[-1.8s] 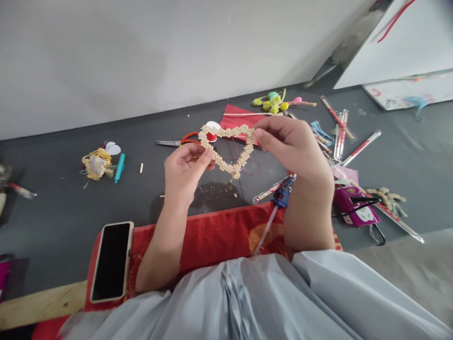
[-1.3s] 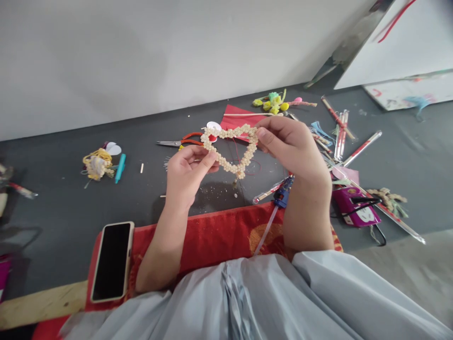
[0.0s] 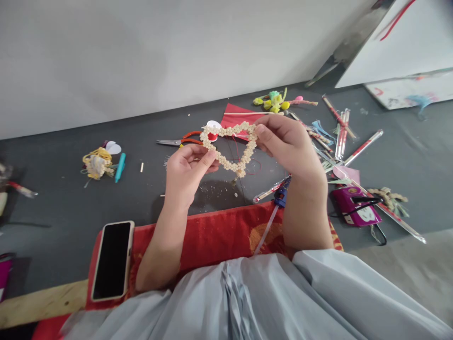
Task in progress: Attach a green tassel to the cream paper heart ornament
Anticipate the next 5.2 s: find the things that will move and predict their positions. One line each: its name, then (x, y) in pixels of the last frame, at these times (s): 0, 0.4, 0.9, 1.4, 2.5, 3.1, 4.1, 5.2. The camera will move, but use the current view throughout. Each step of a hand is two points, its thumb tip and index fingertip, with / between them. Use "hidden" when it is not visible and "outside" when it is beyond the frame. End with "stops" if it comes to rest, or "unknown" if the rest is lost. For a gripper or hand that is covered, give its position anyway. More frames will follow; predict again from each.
cream paper heart ornament with tassel: (230, 146) (229, 146) (231, 150) (236, 162) (231, 152) (226, 143) stops
left hand: (224, 149)/(208, 155) (224, 148)/(207, 154) (225, 151)/(210, 156) (233, 158)/(220, 161) (225, 151)/(210, 156) (221, 145)/(207, 148) (220, 157)/(202, 125) (220, 163)/(200, 130)
right hand: (255, 124)/(257, 141) (255, 124)/(257, 142) (251, 126)/(247, 128) (222, 141)/(223, 146) (257, 132)/(271, 141) (240, 126)/(241, 139) (245, 122)/(232, 116) (242, 156)/(230, 119)

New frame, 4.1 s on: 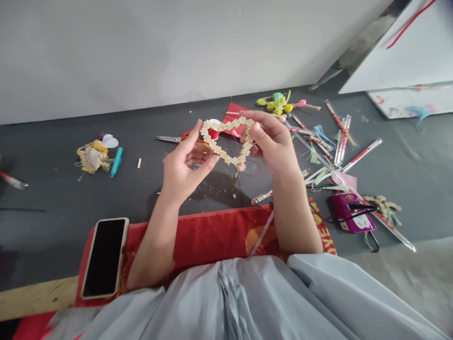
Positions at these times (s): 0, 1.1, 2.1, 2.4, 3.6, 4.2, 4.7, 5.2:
cream paper heart ornament with tassel: (229, 141) (228, 144) (221, 143) (220, 142) (230, 121) (225, 122) (237, 115) (237, 117)
left hand: (222, 157)/(205, 124) (221, 164)/(201, 128) (211, 150)/(202, 132) (208, 147)/(198, 130) (226, 162)/(221, 157) (228, 156)/(224, 161) (214, 156)/(209, 162) (184, 140)/(176, 159)
right hand: (249, 123)/(236, 116) (245, 158)/(233, 119) (236, 161)/(230, 120) (231, 151)/(227, 122) (239, 131)/(243, 102) (234, 134)/(239, 101) (245, 126)/(253, 96) (247, 128)/(247, 101)

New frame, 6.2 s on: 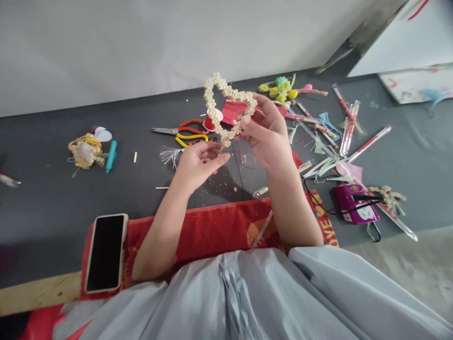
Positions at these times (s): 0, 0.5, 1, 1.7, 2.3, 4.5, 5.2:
cream paper heart ornament with tassel: (228, 110) (224, 110) (240, 118) (278, 169) (288, 163) (288, 119) (230, 106)
left hand: (234, 157)/(224, 149) (231, 149)/(217, 142) (228, 147)/(220, 137) (220, 158)/(232, 145) (221, 159)/(237, 147) (169, 123)/(170, 135) (230, 147)/(217, 135)
right hand: (240, 123)/(243, 97) (235, 128)/(242, 97) (243, 138)/(246, 99) (255, 151)/(268, 140) (256, 153)/(269, 135) (262, 138)/(262, 118) (237, 128)/(237, 116)

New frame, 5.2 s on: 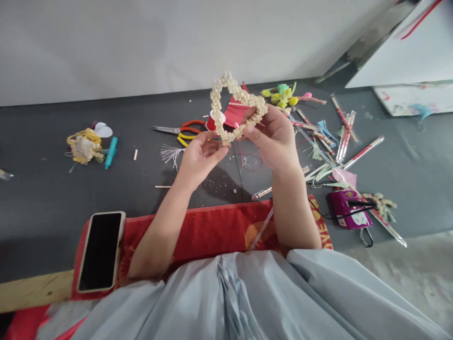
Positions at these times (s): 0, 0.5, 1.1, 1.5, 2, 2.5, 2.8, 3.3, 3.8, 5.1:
cream paper heart ornament with tassel: (236, 109) (234, 111) (238, 111) (232, 113) (232, 114) (233, 96) (228, 94) (235, 98) (240, 99) (232, 107)
left hand: (234, 149)/(221, 136) (234, 145)/(223, 145) (235, 152)/(224, 141) (235, 149)/(223, 140) (234, 148)/(228, 141) (231, 153)/(223, 135) (235, 154)/(226, 141) (235, 160)/(236, 161) (238, 173)/(235, 184) (227, 140)/(232, 153)
right hand: (243, 130)/(242, 118) (242, 131)/(244, 119) (243, 128)/(247, 117) (239, 130)/(242, 118) (242, 131)/(243, 118) (240, 115)/(239, 95) (236, 115)/(238, 96) (242, 112)/(244, 99) (248, 103)/(250, 103) (243, 112)/(245, 111)

